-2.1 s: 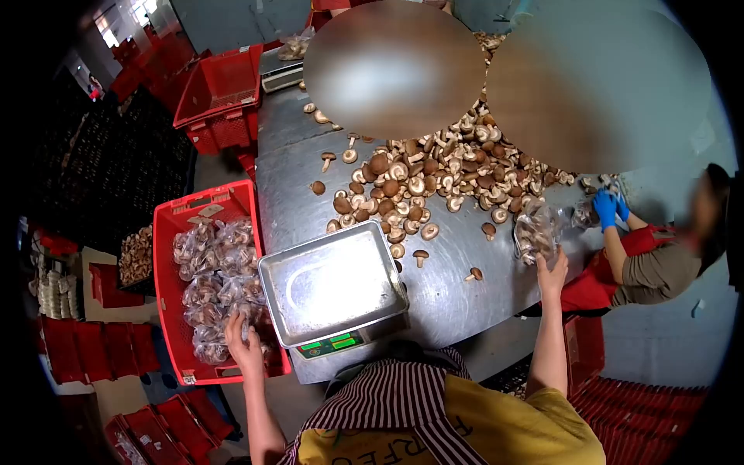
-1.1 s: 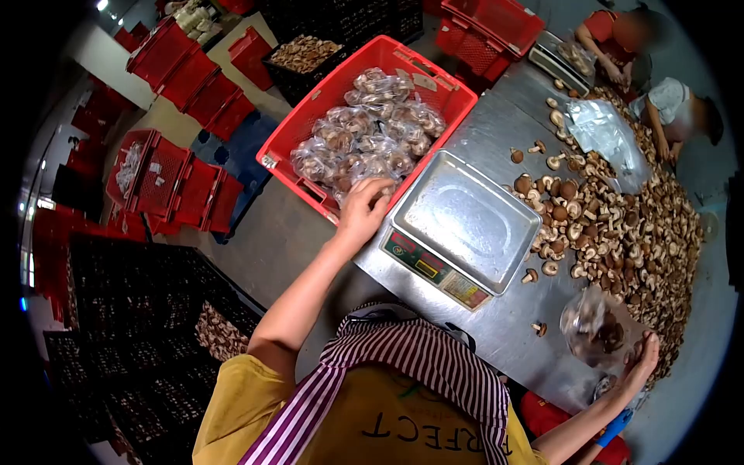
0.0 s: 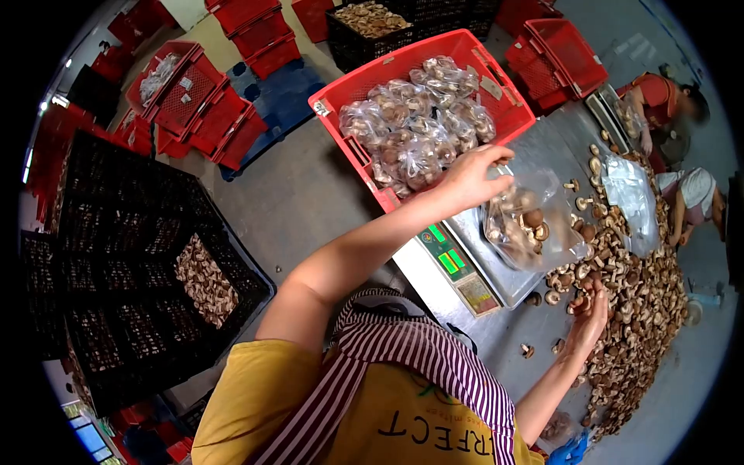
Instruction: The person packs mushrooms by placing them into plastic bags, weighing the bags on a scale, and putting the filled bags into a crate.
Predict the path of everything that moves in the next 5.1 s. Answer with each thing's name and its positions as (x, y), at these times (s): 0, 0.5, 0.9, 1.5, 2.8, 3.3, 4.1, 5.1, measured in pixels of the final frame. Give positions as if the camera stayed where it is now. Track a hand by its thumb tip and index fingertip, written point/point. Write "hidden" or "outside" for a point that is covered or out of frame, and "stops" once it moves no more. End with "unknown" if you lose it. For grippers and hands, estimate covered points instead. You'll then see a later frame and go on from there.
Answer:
clear plastic bag of mushrooms: (525, 223) (529, 224) (526, 227) (531, 220) (528, 223) (529, 233) (509, 221) (525, 241)
left hand: (510, 181)/(509, 155) (522, 193)/(530, 168) (506, 195)/(511, 191) (512, 196)/(516, 189) (486, 191)/(484, 170) (512, 214)/(506, 181) (553, 263)/(547, 263) (540, 218)/(540, 226)
right hand: (603, 290)/(597, 279) (557, 226)/(559, 215) (531, 233)/(538, 223) (537, 218)/(535, 214) (591, 263)/(588, 267) (562, 258)/(583, 256) (563, 240)/(554, 227) (553, 228)/(544, 217)

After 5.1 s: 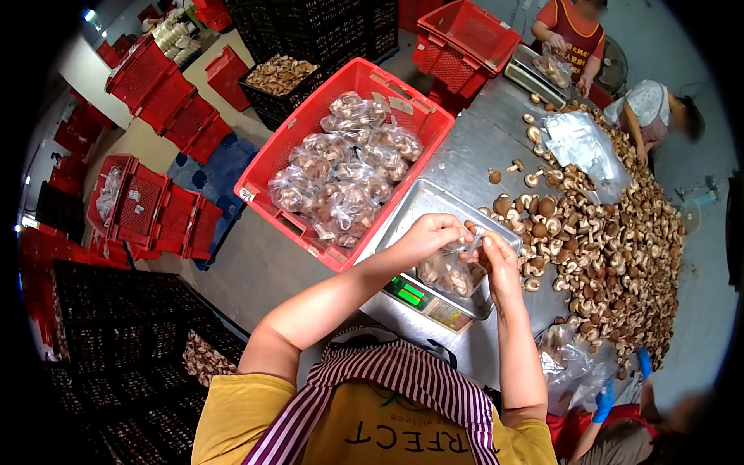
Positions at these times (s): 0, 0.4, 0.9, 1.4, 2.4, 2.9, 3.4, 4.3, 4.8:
clear plastic bag of mushrooms: (451, 267) (444, 257) (437, 261) (437, 261) (377, 161) (370, 171) stops
clear plastic bag of mushrooms: (564, 353) (564, 353) (564, 353) (564, 353) (564, 353) (564, 353) (564, 353) (564, 353) (457, 236)
left hand: (465, 235)/(469, 243) (446, 199)/(454, 202) (410, 184)/(411, 170) (445, 256)/(468, 209) (376, 147)/(384, 143) (370, 185)/(376, 178) (359, 201)/(366, 189) (370, 226)/(375, 212) (474, 260)/(475, 228)
right hand: (484, 238)/(472, 229) (472, 258)/(471, 263) (544, 279)/(546, 270) (541, 266)/(544, 254) (555, 314)/(562, 302) (582, 372)/(599, 379) (604, 312)/(604, 309) (529, 258)/(534, 243) (500, 250)/(504, 238)

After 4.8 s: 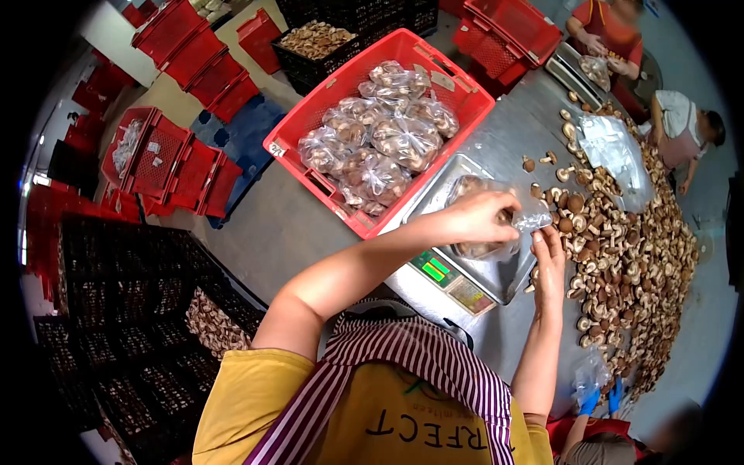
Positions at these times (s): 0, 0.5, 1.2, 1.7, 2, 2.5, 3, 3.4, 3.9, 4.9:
clear plastic bag of mushrooms: (486, 217) (499, 226) (493, 224) (490, 225) (491, 228) (485, 226) (488, 224) (487, 222) (495, 226) (488, 236)
left hand: (515, 239)/(517, 207) (476, 202)/(488, 193) (468, 204)/(476, 183) (468, 209)/(475, 180) (464, 206)/(463, 170) (457, 207)/(456, 173) (468, 208)/(468, 207) (447, 204)/(449, 203) (488, 230)/(478, 203) (492, 207)/(491, 209)
right hand: (537, 234)/(541, 223) (564, 247)/(562, 245) (489, 233)/(502, 208) (492, 232)/(496, 214) (561, 215)/(569, 194) (608, 224)/(610, 218) (488, 233)/(492, 221) (489, 224)/(495, 205) (576, 240)/(593, 233) (524, 235)/(521, 233)

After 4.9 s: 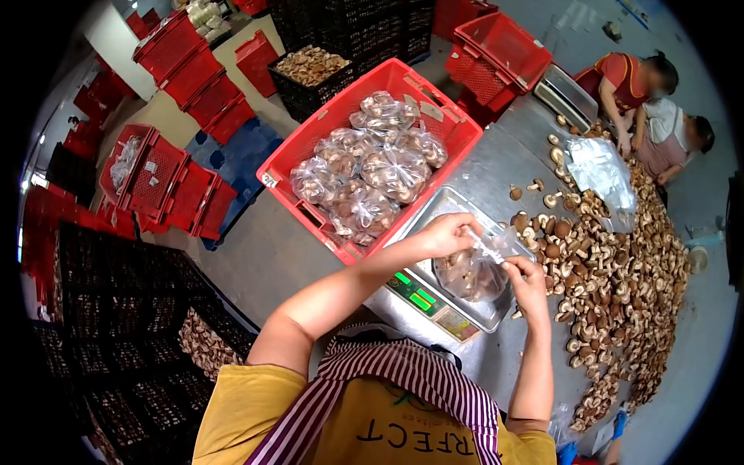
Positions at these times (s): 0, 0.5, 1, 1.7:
clear plastic bag of mushrooms: (472, 267) (468, 266) (463, 253) (460, 262)
left hand: (474, 241)/(474, 243) (483, 234)/(484, 243) (463, 204)/(468, 203) (453, 229)/(471, 208)
right hand: (506, 267)/(504, 264) (516, 259)/(502, 258) (495, 293)/(497, 281) (522, 329)/(515, 334)

